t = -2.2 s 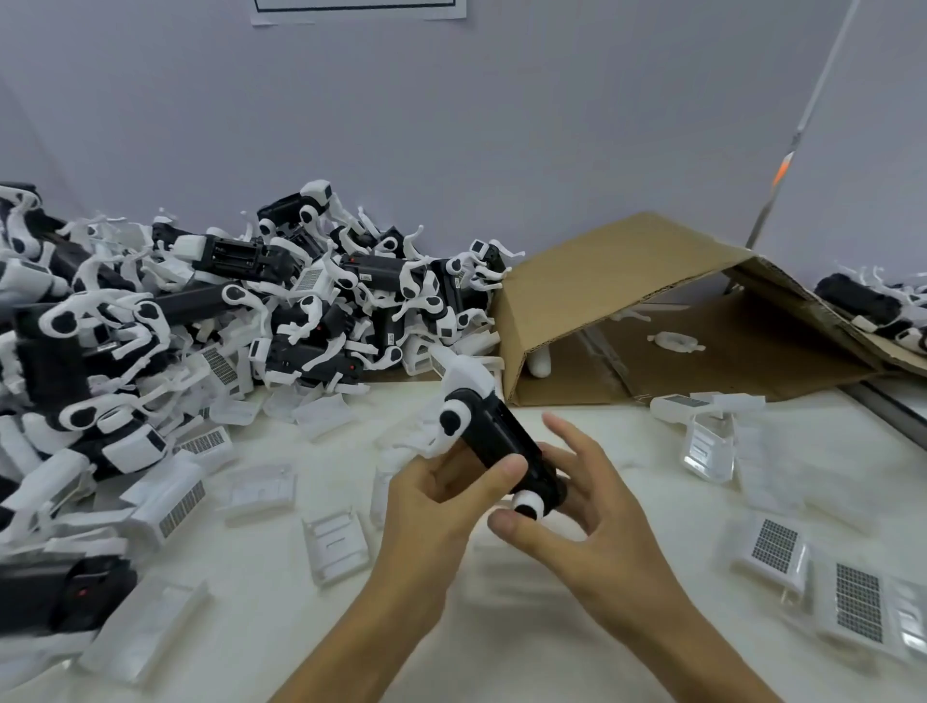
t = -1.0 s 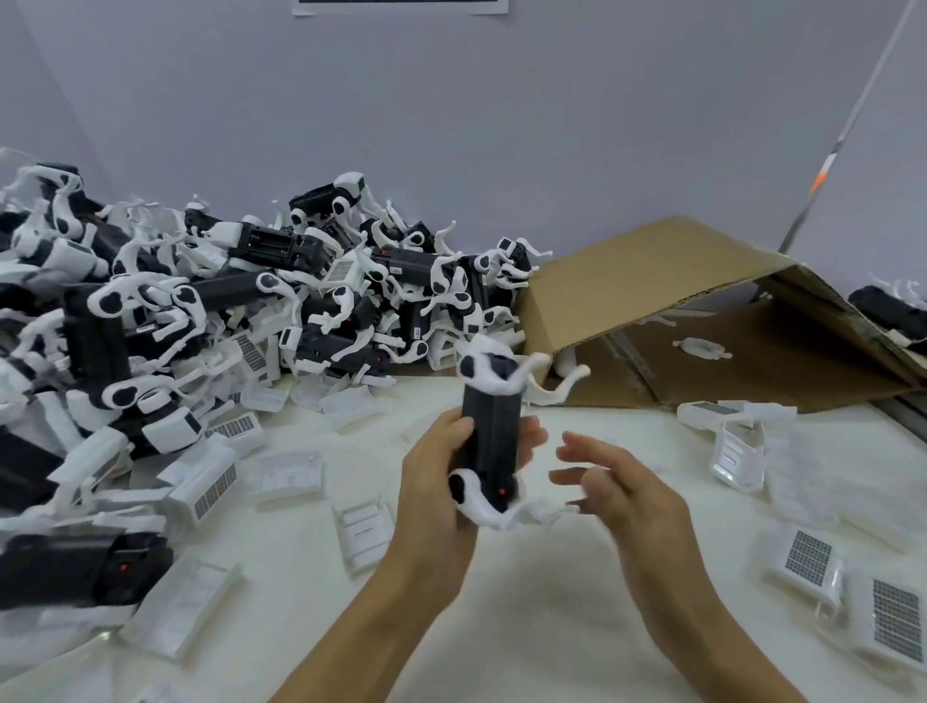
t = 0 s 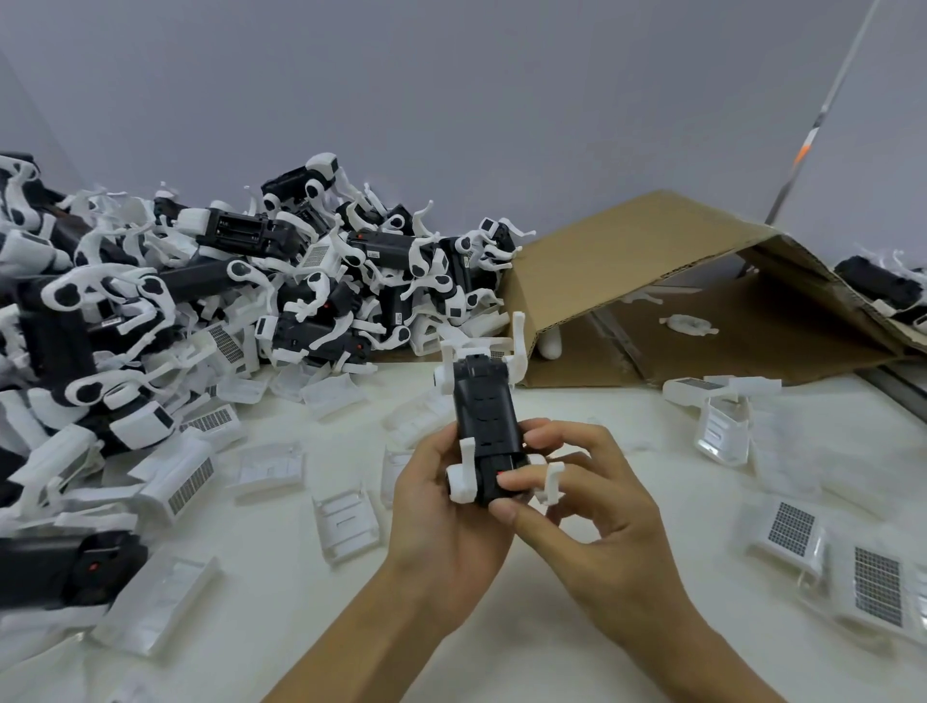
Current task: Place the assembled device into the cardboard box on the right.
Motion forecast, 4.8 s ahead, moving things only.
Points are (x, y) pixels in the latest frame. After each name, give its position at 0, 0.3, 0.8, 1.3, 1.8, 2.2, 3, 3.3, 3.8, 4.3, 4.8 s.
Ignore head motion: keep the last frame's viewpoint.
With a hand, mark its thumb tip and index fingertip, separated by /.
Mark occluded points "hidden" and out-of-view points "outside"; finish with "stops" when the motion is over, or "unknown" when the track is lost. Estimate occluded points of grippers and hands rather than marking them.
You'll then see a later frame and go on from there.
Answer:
black and white robot dog body: (488, 423) (489, 424) (482, 410) (546, 461) (588, 435) (546, 448) (512, 460) (546, 435) (591, 415) (520, 449) (563, 421)
white grille cover: (394, 471) (394, 471) (394, 471) (402, 451) (407, 436) (443, 426) (472, 457) (494, 441) (466, 407) (497, 472) (534, 461)
left hand: (471, 424)/(529, 424) (474, 421)/(539, 422) (470, 411)/(512, 412) (495, 460)/(506, 445) (424, 458)/(413, 391) (446, 439)/(456, 393) (551, 466)/(504, 429) (484, 440)/(496, 382) (461, 376)/(469, 386) (487, 418)/(474, 433) (552, 478)/(527, 424)
right hand: (497, 505)/(495, 483) (498, 508)/(496, 470) (533, 465)/(503, 451) (547, 451)/(521, 447) (610, 412)/(577, 415) (567, 437)/(586, 378) (532, 474)/(544, 409) (564, 443)/(568, 389) (597, 424)/(621, 378) (525, 477)/(544, 412) (561, 447)/(584, 402)

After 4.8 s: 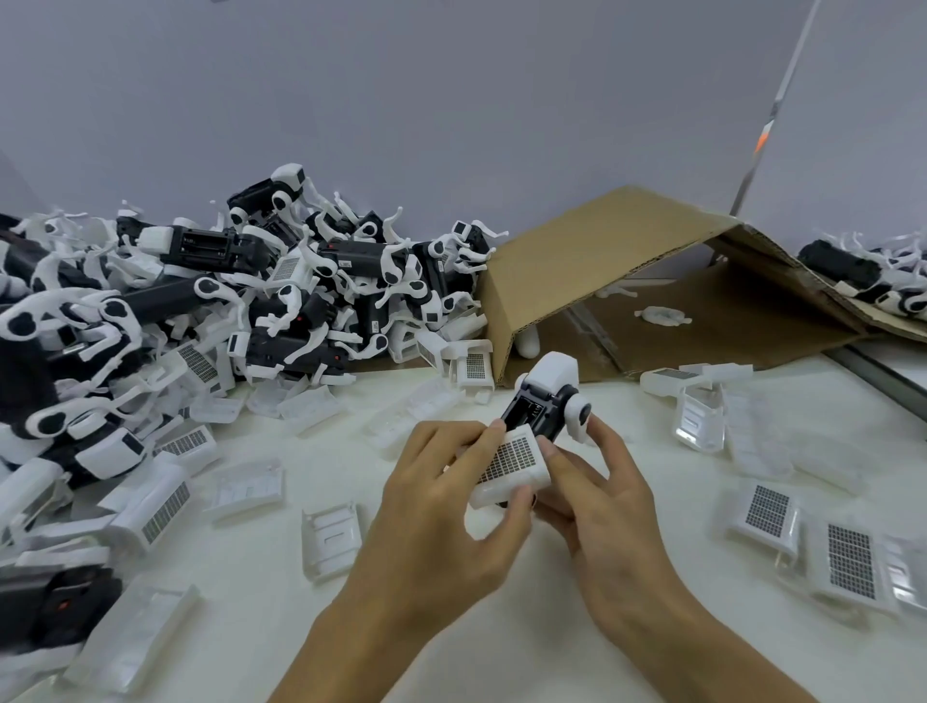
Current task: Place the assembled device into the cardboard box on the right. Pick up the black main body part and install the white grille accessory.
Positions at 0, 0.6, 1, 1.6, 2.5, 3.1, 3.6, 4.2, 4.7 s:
black and white robot dog body: (539, 420) (512, 433) (502, 442) (527, 465) (517, 428) (802, 287) hidden hidden hidden
white grille cover: (508, 464) (481, 441) (495, 471) (526, 476) (508, 421) (831, 235) hidden hidden hidden
black and white robot dog body: (291, 354) (291, 354) (291, 354) (291, 354) (291, 354) hidden hidden (493, 418) (482, 425)
left hand: (531, 478)/(504, 426) (508, 442)/(470, 408) (551, 487)/(497, 426) (525, 467)/(509, 428) (370, 342)/(365, 338) unknown
right hand: (538, 447)/(559, 400) (528, 453)/(541, 405) (512, 451)/(504, 410) (535, 443)/(527, 403) (534, 453)/(536, 411) (805, 291)/(817, 290) (608, 351)/(578, 381) (483, 506)/(528, 387) (475, 497)/(515, 420)

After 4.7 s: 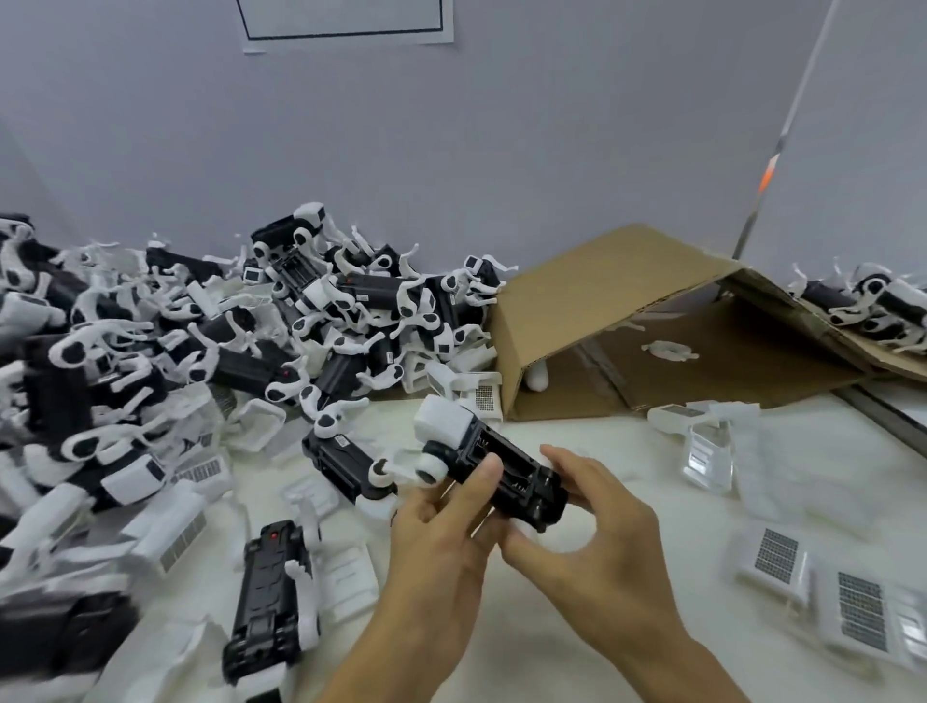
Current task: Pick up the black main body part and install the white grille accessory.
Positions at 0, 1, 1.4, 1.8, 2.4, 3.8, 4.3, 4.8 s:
black and white robot dog body: (492, 464) (529, 499) (453, 435) (475, 462) (470, 456) (599, 458) (565, 469) (532, 482)
white grille cover: hidden hidden hidden hidden hidden (410, 471) (443, 475) (486, 479)
left hand: (504, 459)/(498, 453) (502, 534)/(505, 441) (470, 446)/(470, 428) (449, 458)/(509, 454) (449, 452)/(517, 457) (400, 475)/(389, 435) (421, 474)/(429, 461) (464, 447)/(492, 434)
right hand: (485, 536)/(525, 459) (494, 526)/(529, 457) (608, 437)/(547, 436) (475, 556)/(478, 508) (473, 552)/(468, 510) (628, 427)/(604, 413) (592, 444)/(550, 443) (546, 472)/(512, 452)

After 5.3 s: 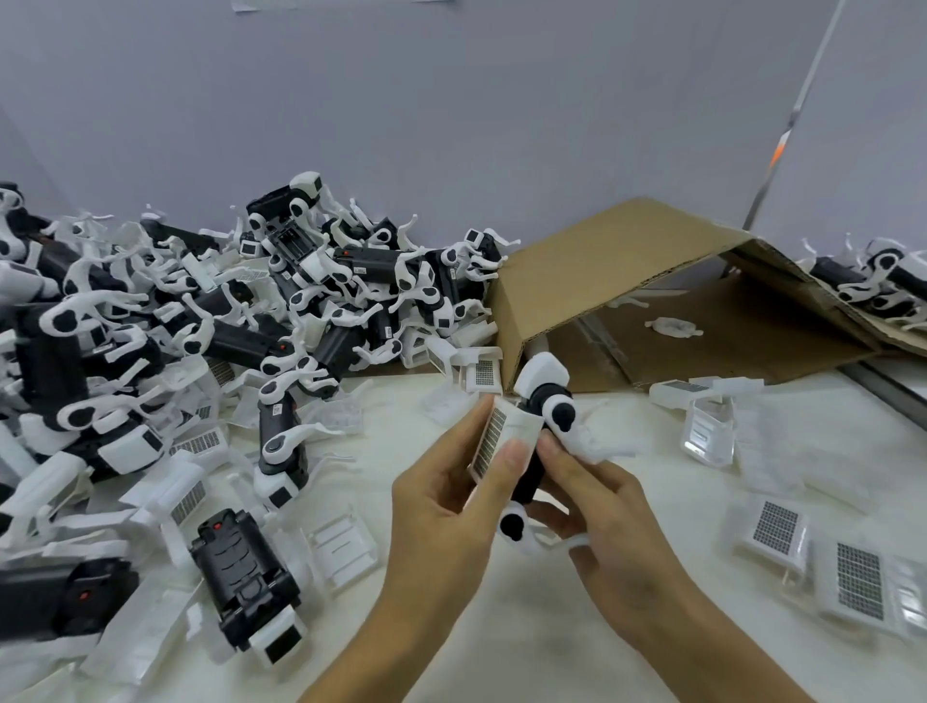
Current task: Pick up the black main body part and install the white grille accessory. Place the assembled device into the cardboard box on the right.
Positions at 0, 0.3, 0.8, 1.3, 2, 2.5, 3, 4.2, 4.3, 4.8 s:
black and white robot dog body: (533, 442) (512, 450) (522, 443) (515, 442) (519, 444) (521, 454) (534, 470) (831, 189) (831, 189) hidden
white grille cover: (503, 442) (489, 436) (493, 437) (492, 444) (502, 448) (512, 475) (535, 480) hidden hidden hidden
black and white robot dog body: (281, 442) (281, 442) (281, 442) (281, 442) (281, 442) (281, 442) (281, 442) (315, 341) (397, 343) (527, 489)
left hand: (522, 442)/(513, 393) (493, 431)/(489, 396) (495, 429)/(489, 389) (518, 448)/(501, 392) (532, 445)/(520, 399) (556, 502)/(507, 437) (522, 454)/(539, 440) (347, 388)/(358, 384) (410, 405)/(431, 406) (490, 415)/(521, 442)
right hand: (545, 441)/(507, 421) (540, 431)/(511, 415) (559, 447)/(541, 419) (537, 458)/(511, 425) (538, 454)/(511, 428) (507, 465)/(499, 447) (547, 439)/(515, 451) (680, 318)/(653, 340) (574, 373)/(558, 391) (528, 411)/(486, 452)

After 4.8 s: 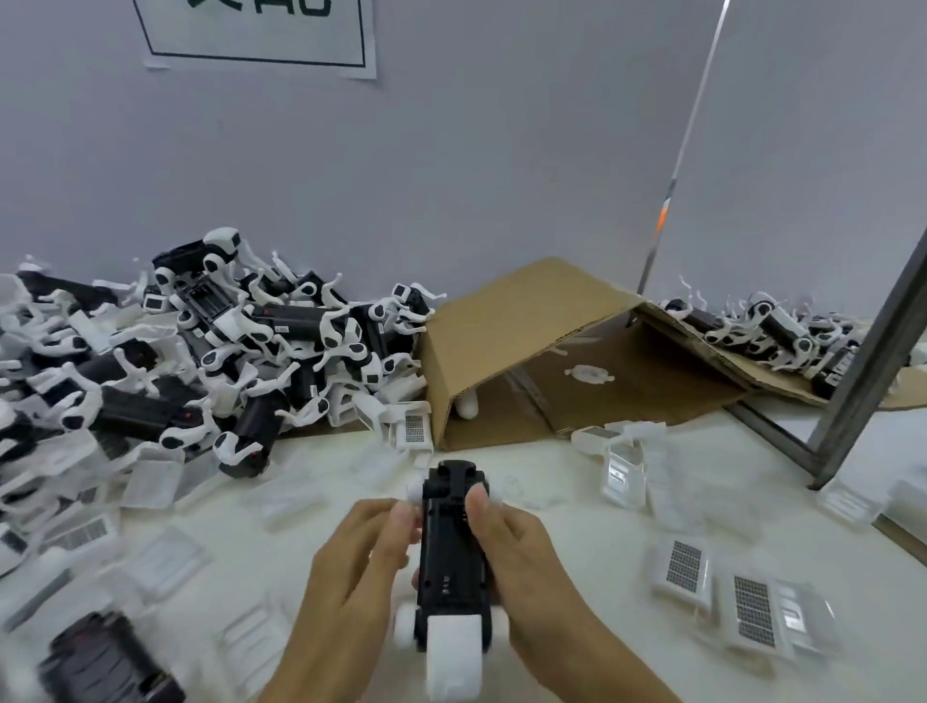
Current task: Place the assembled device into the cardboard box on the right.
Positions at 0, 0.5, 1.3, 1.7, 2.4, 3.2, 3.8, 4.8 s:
black and white robot dog body: (453, 565) (412, 577) (445, 480) (453, 477) (425, 566) (416, 493) (385, 526) (396, 511)
left hand: (417, 485)/(450, 508) (437, 543)/(445, 525) (280, 495)/(383, 458) (464, 583)/(445, 481) (431, 615)/(371, 424) (426, 539)/(386, 467) (385, 508)/(446, 498) (378, 497)/(447, 493)
right hand: (454, 479)/(415, 519) (494, 489)/(494, 530) (495, 516)/(449, 481) (505, 476)/(485, 466) (416, 633)/(432, 500) (540, 470)/(481, 448) (392, 675)/(389, 518) (396, 613)/(404, 567)

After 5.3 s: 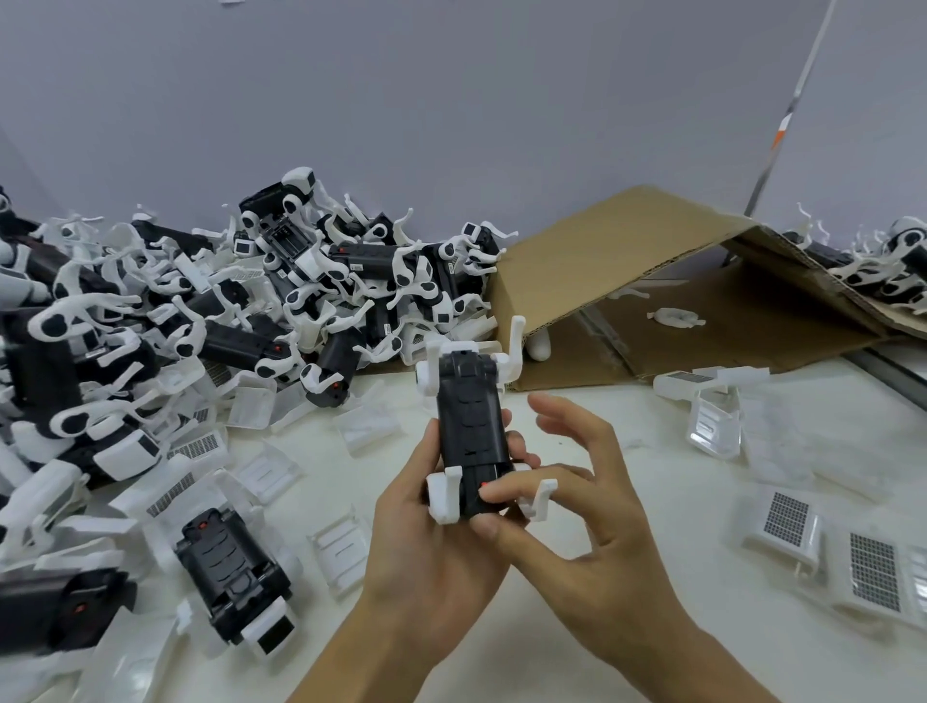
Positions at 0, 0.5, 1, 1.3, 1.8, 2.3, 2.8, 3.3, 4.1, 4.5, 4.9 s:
black and white robot dog body: (472, 429) (473, 428) (524, 453) (593, 416) (525, 446) (517, 449) (531, 436) (510, 455) (504, 458) (506, 452) (527, 469)
white grille cover: (342, 554) (342, 554) (342, 554) (374, 523) (449, 451) (468, 449) (502, 450) (493, 442) (459, 446) (499, 458) (525, 479)
left hand: (448, 423)/(520, 425) (449, 425)/(523, 431) (494, 419)/(509, 448) (426, 556)/(375, 490) (460, 475)/(458, 388) (461, 441)/(457, 393) (513, 461)/(498, 398) (471, 478)/(517, 413) (486, 445)/(480, 438) (529, 465)/(492, 416) (572, 495)/(521, 442)
right hand: (475, 528)/(477, 483) (471, 529)/(473, 493) (487, 501)/(477, 479) (559, 436)/(551, 442) (507, 471)/(495, 458) (512, 473)/(500, 444) (533, 461)/(515, 424) (503, 478)/(484, 440) (505, 487)/(483, 462) (531, 460)/(492, 430) (542, 455)/(511, 436)

